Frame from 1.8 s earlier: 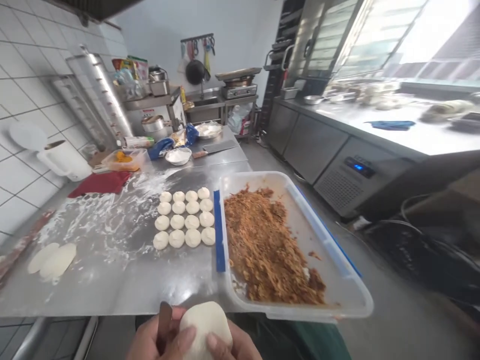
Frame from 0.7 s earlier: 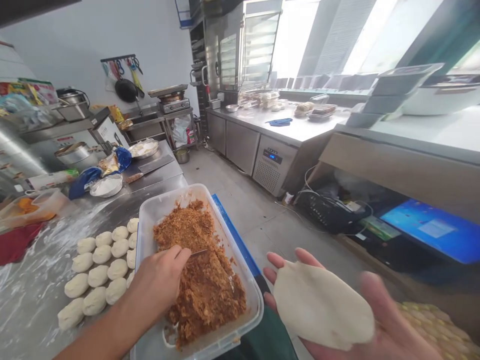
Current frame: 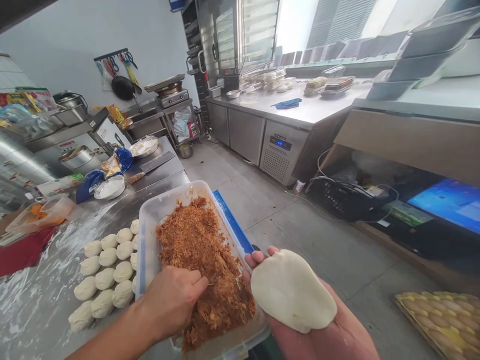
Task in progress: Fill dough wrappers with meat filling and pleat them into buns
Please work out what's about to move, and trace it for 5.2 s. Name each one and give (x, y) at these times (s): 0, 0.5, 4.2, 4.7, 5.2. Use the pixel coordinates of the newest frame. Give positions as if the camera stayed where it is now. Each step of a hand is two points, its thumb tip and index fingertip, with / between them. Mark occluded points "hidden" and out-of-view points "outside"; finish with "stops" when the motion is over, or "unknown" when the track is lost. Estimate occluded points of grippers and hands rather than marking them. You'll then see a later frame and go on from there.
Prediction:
metal filling spatula: (208, 285) (197, 306) hidden (191, 278) (205, 288)
round dough wrapper: (293, 291) (287, 280) (222, 293) (286, 273) (271, 280)
left hand: (192, 289)/(199, 295) (198, 298)/(201, 314) unknown
right hand: (287, 288)/(278, 257) (293, 248)/(270, 244) (237, 261)/(221, 254) (289, 256)/(270, 236) (280, 254)/(260, 245)

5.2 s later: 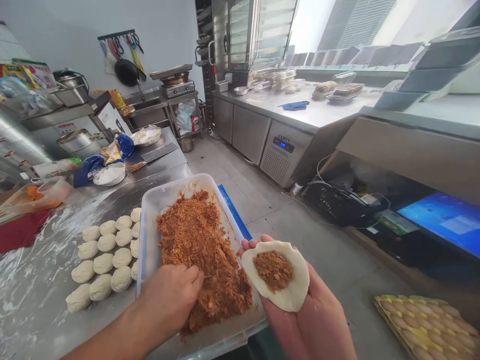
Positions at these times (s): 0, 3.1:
metal filling spatula: (205, 278) (173, 273)
round dough wrapper: (275, 274) (268, 288)
left hand: (189, 288)/(201, 280) (150, 297)/(165, 276)
right hand: (286, 250)/(266, 240) (271, 264)/(253, 244)

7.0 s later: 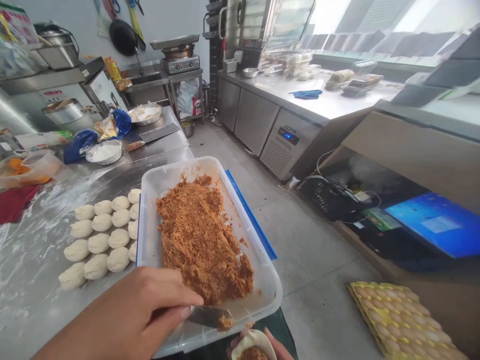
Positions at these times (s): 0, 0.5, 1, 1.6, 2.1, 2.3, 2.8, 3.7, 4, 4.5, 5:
metal filling spatula: (204, 314) (185, 343) outside outside outside outside outside outside outside outside outside

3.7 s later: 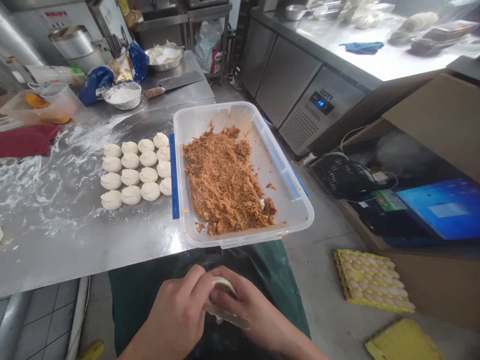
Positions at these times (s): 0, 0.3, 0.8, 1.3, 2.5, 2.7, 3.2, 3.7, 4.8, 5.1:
metal filling spatula: (227, 317) (230, 320) (211, 303) (224, 318) (227, 319) (226, 309) (225, 307) (230, 321) stops
round dough wrapper: (221, 296) (221, 297) (222, 289) (221, 288) (218, 280) (218, 282) (219, 281) (218, 284) (220, 291) (220, 290)
left hand: (202, 294)/(217, 284) (203, 295)/(218, 289) (202, 282)/(214, 269) (200, 288)/(215, 277) (201, 286)/(215, 270) (201, 286)/(215, 274) (203, 284)/(216, 270) (201, 290)/(218, 276) stops
right hand: (210, 287)/(208, 289) (213, 292)/(212, 297) (218, 284)/(206, 272) (212, 277)/(207, 280) (215, 273)/(206, 271) (212, 277)/(207, 279) (215, 275)/(208, 276) (208, 286)/(203, 279) (216, 254)/(208, 282) (217, 253)/(206, 278)

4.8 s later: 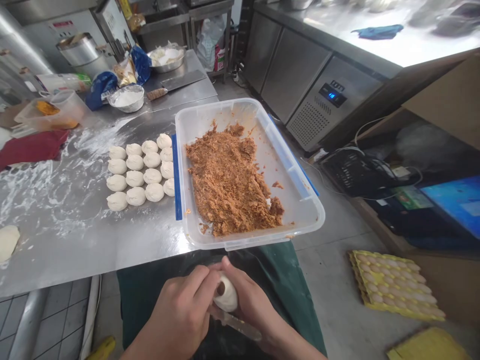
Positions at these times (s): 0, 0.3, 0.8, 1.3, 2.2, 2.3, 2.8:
metal filling spatula: (236, 324) (235, 324) (234, 328) (225, 340) (212, 348) (212, 347) (207, 349)
left hand: (206, 294)/(223, 277) (205, 292)/(224, 277) (203, 294)/(224, 274) (202, 299)/(219, 280) (201, 303)/(216, 288) (201, 305)/(217, 289) (199, 308)/(218, 292)

